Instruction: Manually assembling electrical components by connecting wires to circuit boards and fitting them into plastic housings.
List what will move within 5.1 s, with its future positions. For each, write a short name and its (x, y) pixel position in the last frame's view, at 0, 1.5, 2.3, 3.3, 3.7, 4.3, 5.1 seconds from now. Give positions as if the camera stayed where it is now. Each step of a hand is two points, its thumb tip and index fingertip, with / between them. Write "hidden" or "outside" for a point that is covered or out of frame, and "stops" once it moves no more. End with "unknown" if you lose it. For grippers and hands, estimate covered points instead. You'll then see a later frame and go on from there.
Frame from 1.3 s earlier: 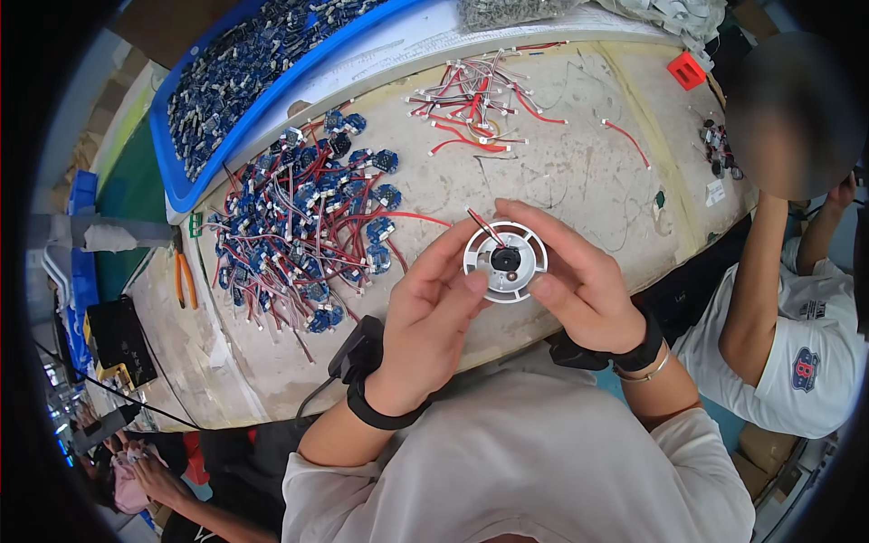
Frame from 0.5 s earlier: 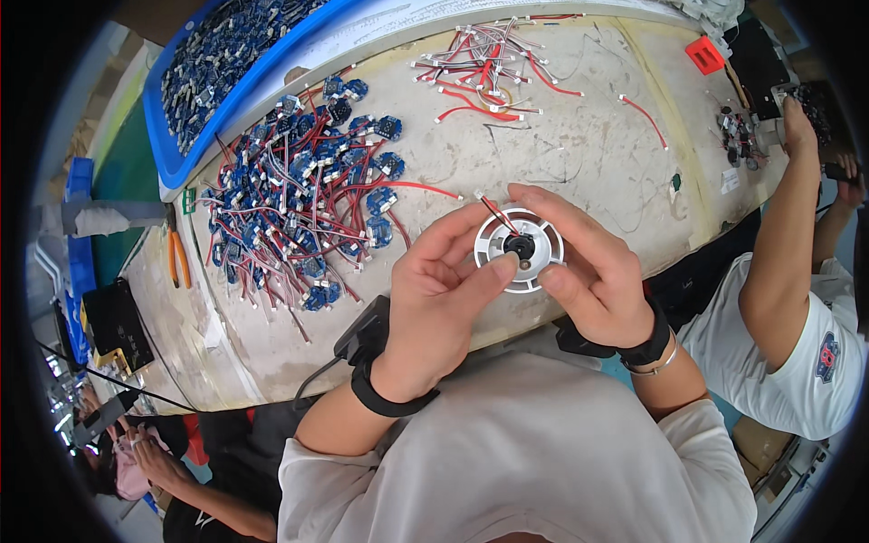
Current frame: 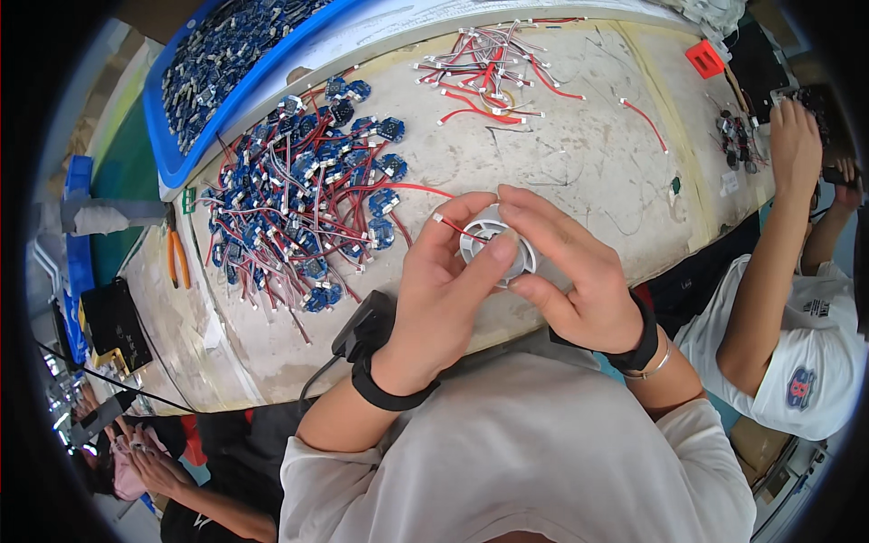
round white plastic housing: (497, 250) (524, 229) (508, 230) (526, 215) (514, 230) (553, 222) hidden
left hand: (504, 246)/(497, 198) (497, 250)/(461, 187) (485, 255)/(487, 247) (507, 273)/(508, 251) (494, 254)/(502, 238) (396, 131)/(388, 120) (182, 143)/(163, 105)
right hand: (518, 280)/(507, 208) (537, 268)/(536, 189) (530, 247)/(533, 188) (544, 253)/(552, 190) (523, 272)/(521, 216) (558, 201)/(548, 173) (530, 239)/(518, 224)

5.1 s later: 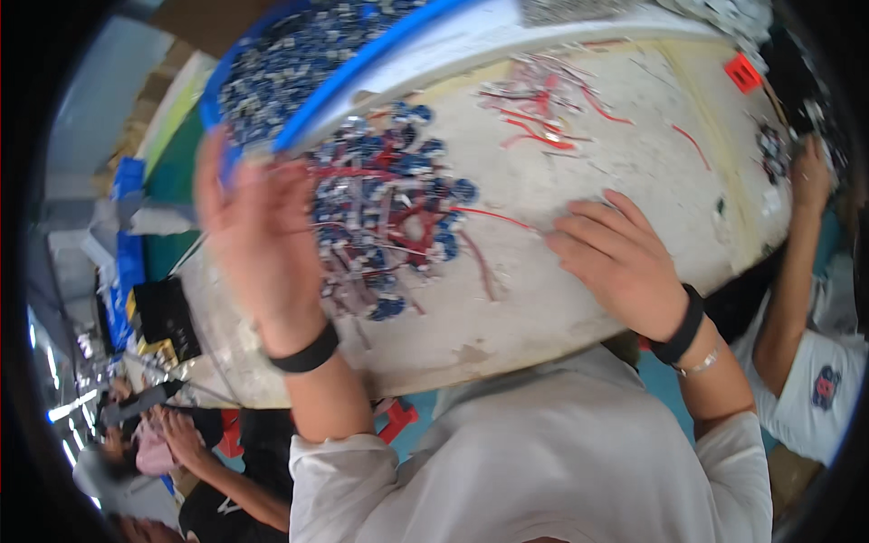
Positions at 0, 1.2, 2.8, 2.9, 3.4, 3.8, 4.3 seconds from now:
round white plastic housing: hidden (567, 293) (223, 304) (220, 313) (219, 319) (218, 326) hidden
blue circuit board with wire: (261, 160) (528, 258) (206, 326) (209, 334) (218, 313) (226, 294) hidden
left hand: (250, 164)/(227, 126) (528, 255)/(526, 230) (205, 329)/(200, 320) (205, 333)/(201, 326) (215, 241)/(209, 220) (407, 121)/(404, 107) (281, 102)/(270, 74)
right hand: (582, 262)/(571, 247) (565, 264)/(560, 259) (645, 266)/(636, 252) (642, 268)/(632, 255) (603, 290)/(597, 275) (614, 308)/(612, 295) (616, 296)/(615, 283)

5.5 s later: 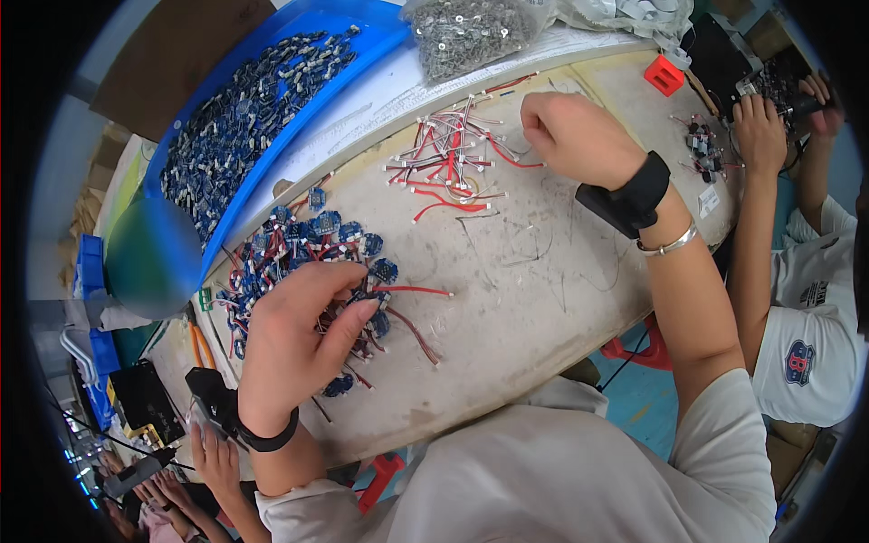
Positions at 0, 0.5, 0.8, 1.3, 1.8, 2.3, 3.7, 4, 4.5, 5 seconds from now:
thin wire with white connectors: hidden hidden hidden hidden hidden (517, 137) (476, 281) (487, 281) (512, 272) (475, 297)
small blue circuit board: hidden hidden hidden hidden hidden hidden hidden hidden (358, 171) (444, 316)
left hand: (368, 308)/(358, 274) (465, 382)/(458, 347) (482, 372)/(477, 341) (481, 364)/(476, 339) (485, 370)/(480, 346) (433, 370)/(432, 345) (356, 206)/(355, 192) (287, 104)/(276, 98) (326, 171)/(341, 172) (440, 329)/(435, 285)
right hand: (536, 131)/(537, 128) (540, 130)/(541, 128) (535, 120)/(537, 118) (551, 117)/(548, 114) (557, 126)/(558, 121) (561, 134)/(557, 125) (484, 297)/(478, 285) (499, 289)/(487, 276) (515, 278)/(507, 264) (479, 309)/(474, 301)

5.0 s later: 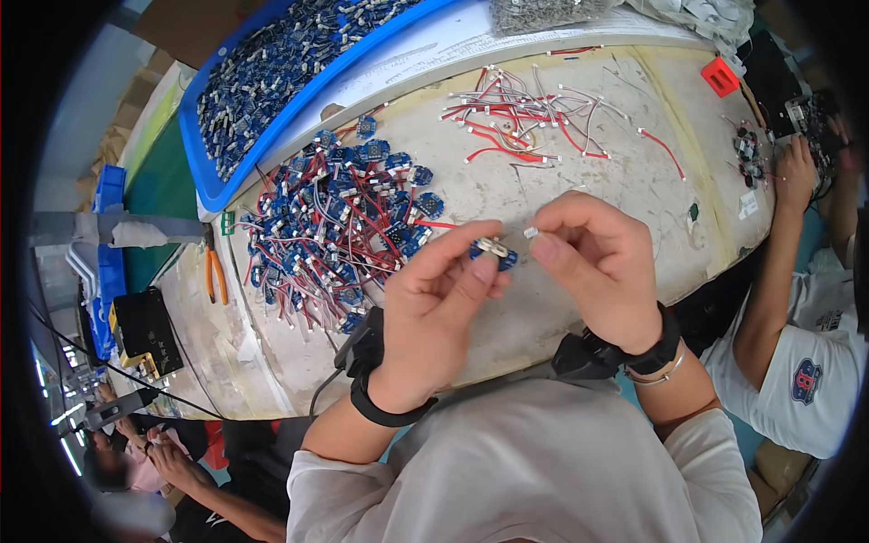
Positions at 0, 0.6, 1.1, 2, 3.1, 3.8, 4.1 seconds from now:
thin wire with white connectors: (534, 233) (554, 278) (536, 279) hidden (539, 279) (554, 297) (555, 304)
small blue circuit board: (494, 252) (512, 276) (505, 276) hidden (499, 277) (494, 290) (497, 295)
round white plastic housing: hidden hidden hidden hidden (684, 112) (657, 106) (659, 116)
left hand: (489, 265)/(488, 220) (508, 285)/(508, 253) (503, 282)/(507, 245) (552, 302)/(563, 284) (496, 283)/(502, 249) (492, 287)/(496, 266) (494, 295)/(500, 276)
right hand: (536, 247)/(532, 237) (545, 283)/(548, 276) (544, 290)/(541, 269) (577, 280)/(595, 292) (562, 288)/(562, 281) (676, 129)/(676, 104) (655, 111)/(655, 93)

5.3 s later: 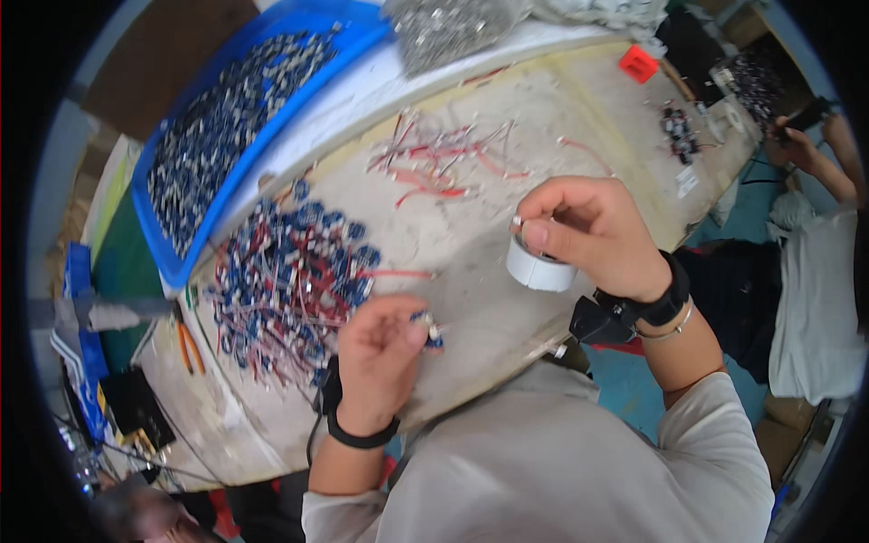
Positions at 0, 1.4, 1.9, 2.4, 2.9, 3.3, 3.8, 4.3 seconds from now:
thin wire with white connectors: hidden (526, 372) (506, 387) (500, 366) (485, 362) (485, 363) (485, 374) hidden
small blue circuit board: (428, 330) (469, 350) (479, 355) (466, 342) (445, 333) (442, 334) (440, 338) (425, 346)
round white plastic housing: (542, 261) (502, 360) (494, 370) (467, 310) (472, 306) (473, 310) (480, 308) (474, 321)
left hand: (416, 325)/(415, 301) (466, 352)/(468, 333) (462, 355)/(468, 342) (460, 345)/(461, 330) (448, 342)/(447, 316) (438, 333)/(439, 314) (435, 334)/(440, 311) (466, 375)/(448, 314)
right hand: (525, 233)/(516, 228) (488, 344)/(498, 352) (492, 349)/(504, 356) (504, 334)/(496, 319) (493, 333)/(464, 280) (501, 337)/(467, 284) (500, 342)/(477, 274) (502, 349)/(470, 288)

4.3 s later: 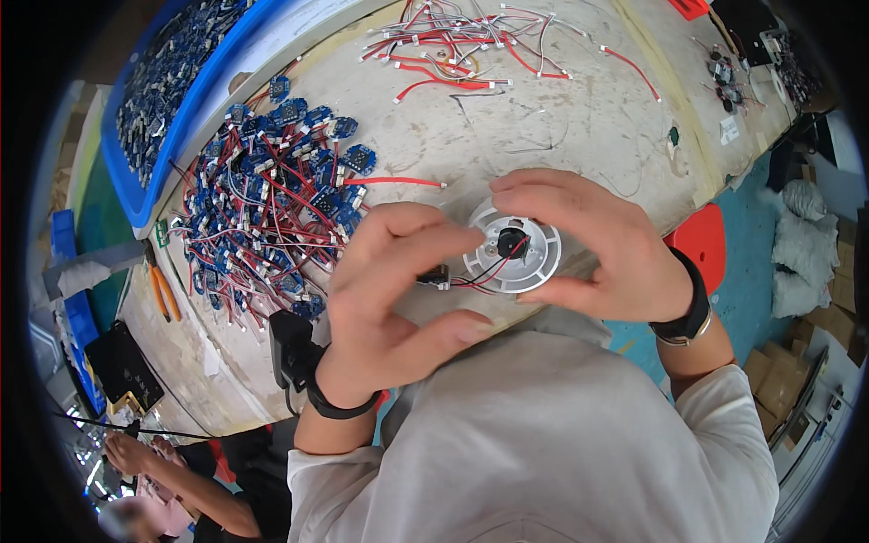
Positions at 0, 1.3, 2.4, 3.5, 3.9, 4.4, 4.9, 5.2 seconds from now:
small blue circuit board: (434, 277) hidden hidden hidden (458, 232) hidden hidden hidden
round white plastic housing: (512, 247) (510, 262) (512, 261) (510, 231) (539, 207) (223, 295) (172, 344) (172, 344)
left hand: (490, 320)/(470, 235) (480, 264)/(490, 246) (492, 276)/(483, 208) (477, 280)/(475, 262) (486, 305)/(504, 279) (185, 342)/(164, 286) (156, 363)/(152, 370) (293, 295)/(247, 259)
right hand: (532, 286)/(503, 200) (527, 295)/(512, 222) (513, 284)/(504, 217) (515, 266)/(506, 210) (533, 248)/(544, 165) (594, 277)/(604, 176) (585, 228)/(577, 204) (572, 247)/(570, 216)

